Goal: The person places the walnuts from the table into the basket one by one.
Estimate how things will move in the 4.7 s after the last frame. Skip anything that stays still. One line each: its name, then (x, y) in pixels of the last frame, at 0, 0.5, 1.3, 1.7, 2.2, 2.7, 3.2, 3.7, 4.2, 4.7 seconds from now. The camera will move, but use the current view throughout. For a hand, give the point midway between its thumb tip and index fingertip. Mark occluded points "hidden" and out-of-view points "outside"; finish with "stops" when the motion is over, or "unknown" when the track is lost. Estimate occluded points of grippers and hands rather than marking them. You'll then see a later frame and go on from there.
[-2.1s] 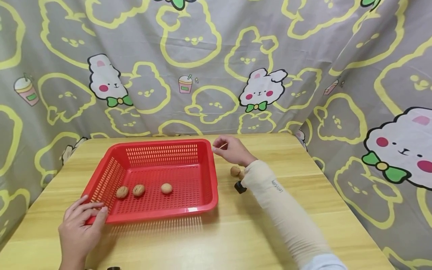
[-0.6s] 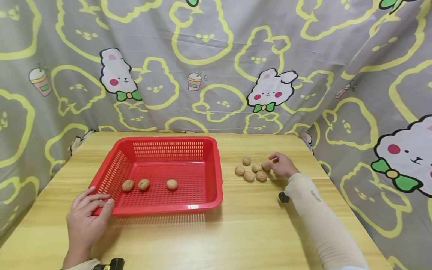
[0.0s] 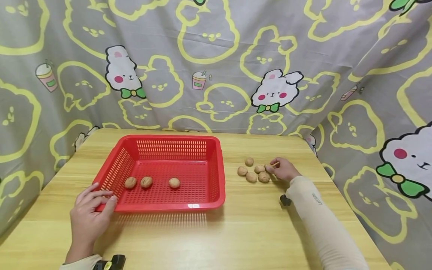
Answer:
brown walnut: (270, 169) (271, 169) (269, 161) (265, 159) (257, 152) (250, 145) (240, 140) (226, 138) (214, 137) (203, 138)
right hand: (270, 167) (271, 167) (268, 161) (263, 158) (255, 150) (247, 144) (236, 140) (222, 137) (209, 136) (196, 137)

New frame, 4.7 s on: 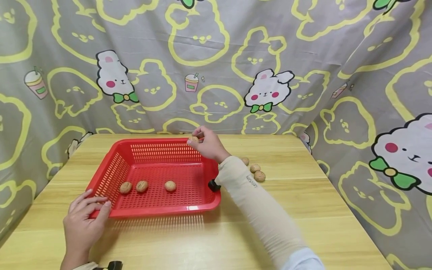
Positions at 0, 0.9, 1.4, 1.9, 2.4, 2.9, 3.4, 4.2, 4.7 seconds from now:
brown walnut: (194, 140) (184, 155) (187, 164) stops
right hand: (190, 139) (180, 154) (181, 154) (186, 145) (210, 139) (234, 142) (252, 150) (260, 164) (254, 166)

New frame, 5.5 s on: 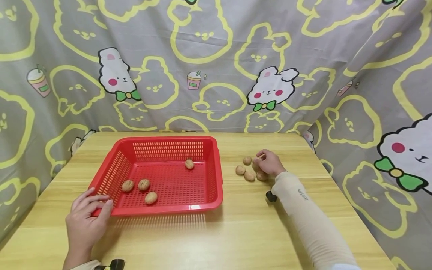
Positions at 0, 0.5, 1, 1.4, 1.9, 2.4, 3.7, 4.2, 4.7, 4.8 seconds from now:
brown walnut: (257, 162) (253, 157) (248, 154) (243, 152) (237, 148) (230, 144) (205, 140) (198, 142) (193, 146) (192, 147)
right hand: (257, 159) (251, 155) (246, 152) (241, 151) (233, 147) (226, 144) (201, 138) (194, 140) (188, 144) (187, 145)

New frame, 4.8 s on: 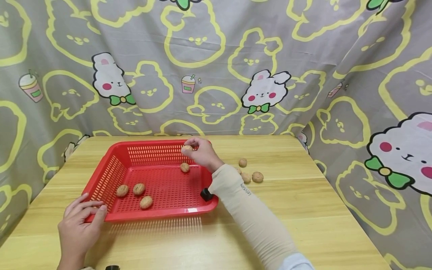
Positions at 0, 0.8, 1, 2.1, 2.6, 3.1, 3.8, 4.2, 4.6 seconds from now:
brown walnut: (187, 150) (175, 184) stops
brown walnut: (257, 177) (257, 177) (257, 177) (257, 177) (257, 177) (257, 175) (255, 165) (252, 159) (245, 153)
right hand: (182, 148) (182, 148) (185, 145) (239, 149) (255, 164) (257, 176) (254, 164) (250, 157) (244, 152)

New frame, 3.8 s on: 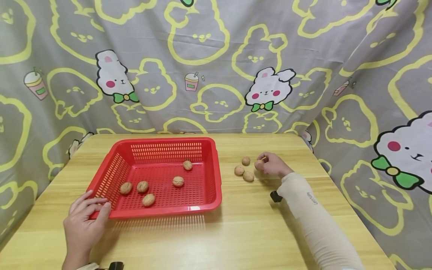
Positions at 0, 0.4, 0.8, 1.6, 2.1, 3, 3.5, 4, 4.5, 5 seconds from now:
brown walnut: (259, 164) (256, 158) (249, 152) (232, 144) (220, 140) (203, 141) (194, 145) (188, 153) (187, 158) (190, 193)
right hand: (258, 162) (253, 156) (247, 150) (231, 142) (218, 139) (201, 140) (190, 146) (184, 152) stops

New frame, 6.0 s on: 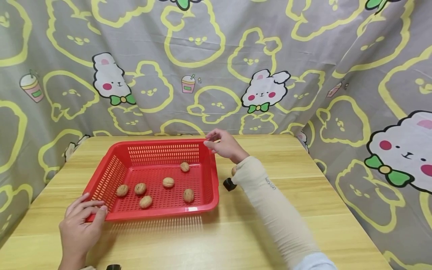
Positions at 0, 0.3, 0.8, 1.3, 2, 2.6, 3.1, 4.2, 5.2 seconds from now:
brown walnut: (245, 176) (245, 176) (245, 176) (245, 177) (245, 173) (242, 165) (236, 156) (219, 146) (203, 141)
right hand: (205, 141) (220, 144) (242, 155) (245, 172) (244, 171) (240, 164) (235, 155) (215, 143) (197, 139)

